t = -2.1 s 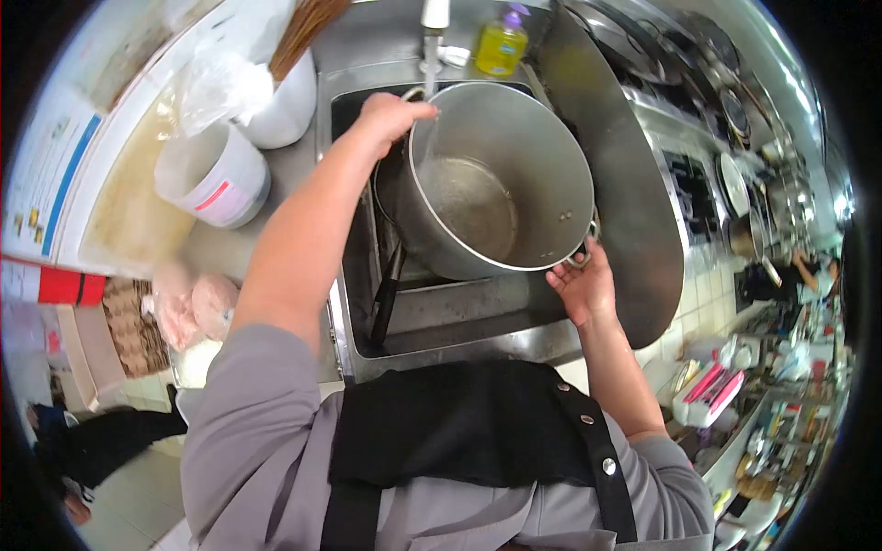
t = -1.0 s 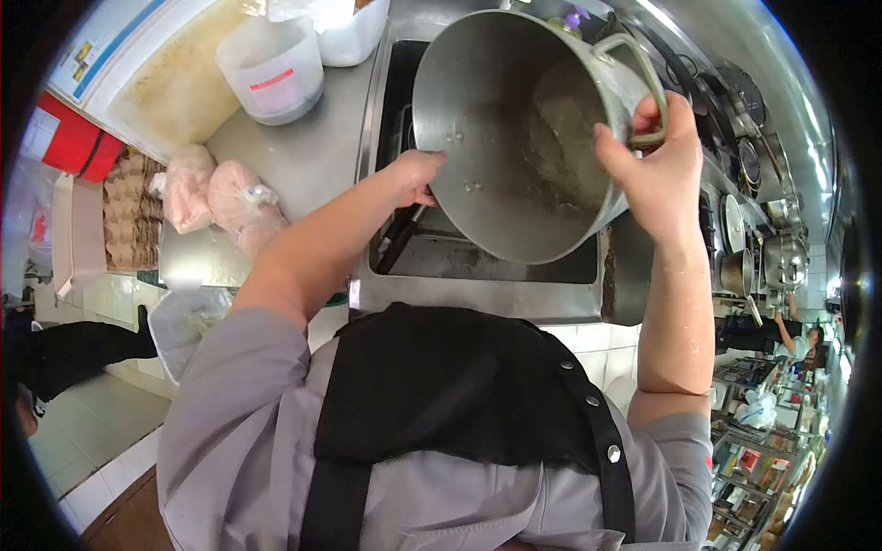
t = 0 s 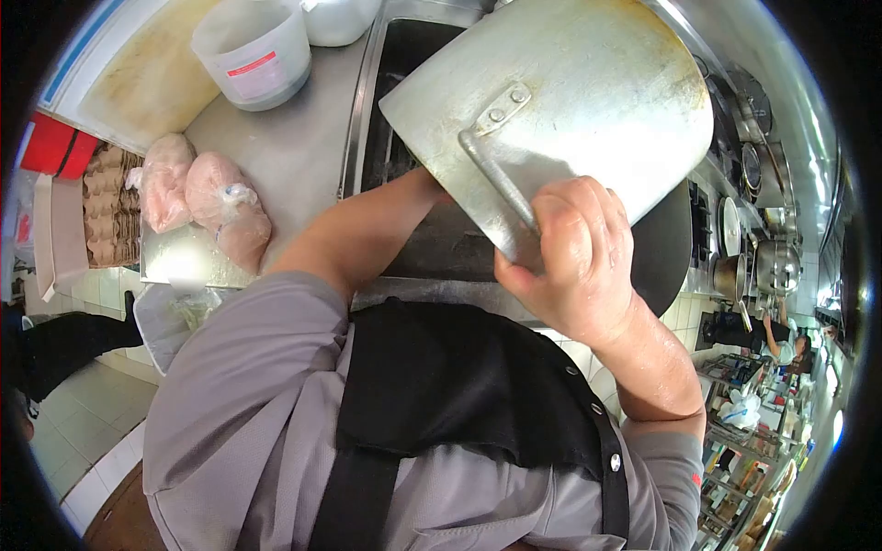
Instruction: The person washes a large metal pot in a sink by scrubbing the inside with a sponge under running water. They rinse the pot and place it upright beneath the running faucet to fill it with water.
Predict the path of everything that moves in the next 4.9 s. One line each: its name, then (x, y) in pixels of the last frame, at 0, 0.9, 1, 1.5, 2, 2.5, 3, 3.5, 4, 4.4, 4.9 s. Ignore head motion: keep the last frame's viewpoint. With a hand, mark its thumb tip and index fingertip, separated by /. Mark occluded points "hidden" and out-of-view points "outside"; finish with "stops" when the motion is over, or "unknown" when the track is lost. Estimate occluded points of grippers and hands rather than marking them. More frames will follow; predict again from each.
large metal stockpot: (551, 121) (527, 111) (520, 104) (529, 145) (549, 144) (566, 158) (535, 164) (497, 127) (489, 109) (486, 109) (482, 119)
left hand: (485, 149)/(494, 155) (411, 32)/(414, 51) (416, 17)/(408, 31) (489, 31)/(463, 38) (643, 223)/(632, 205) (622, 350)/(612, 340) (597, 129)/(573, 132) (406, 60)/(407, 72) (384, 64)/(375, 71) (382, 66)/(372, 74) (376, 68)/(369, 73)
right hand: (525, 259)/(532, 210) (639, 123)/(643, 135) (627, 129)/(624, 139) (576, 207)/(567, 209) (519, 218)/(508, 220) (511, 203)/(500, 202) (556, 228)/(554, 221) (578, 140)/(577, 133) (529, 24)/(538, 22) (526, 27)/(539, 14) (579, 172)/(583, 171)

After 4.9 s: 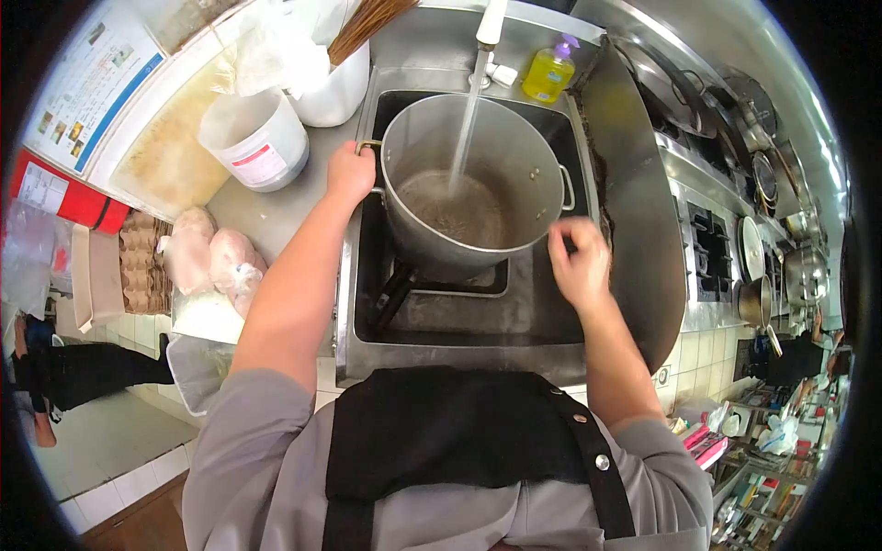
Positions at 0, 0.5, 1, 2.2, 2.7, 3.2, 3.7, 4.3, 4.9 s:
right hand: (556, 232)/(560, 230) (561, 349)/(566, 349) stops

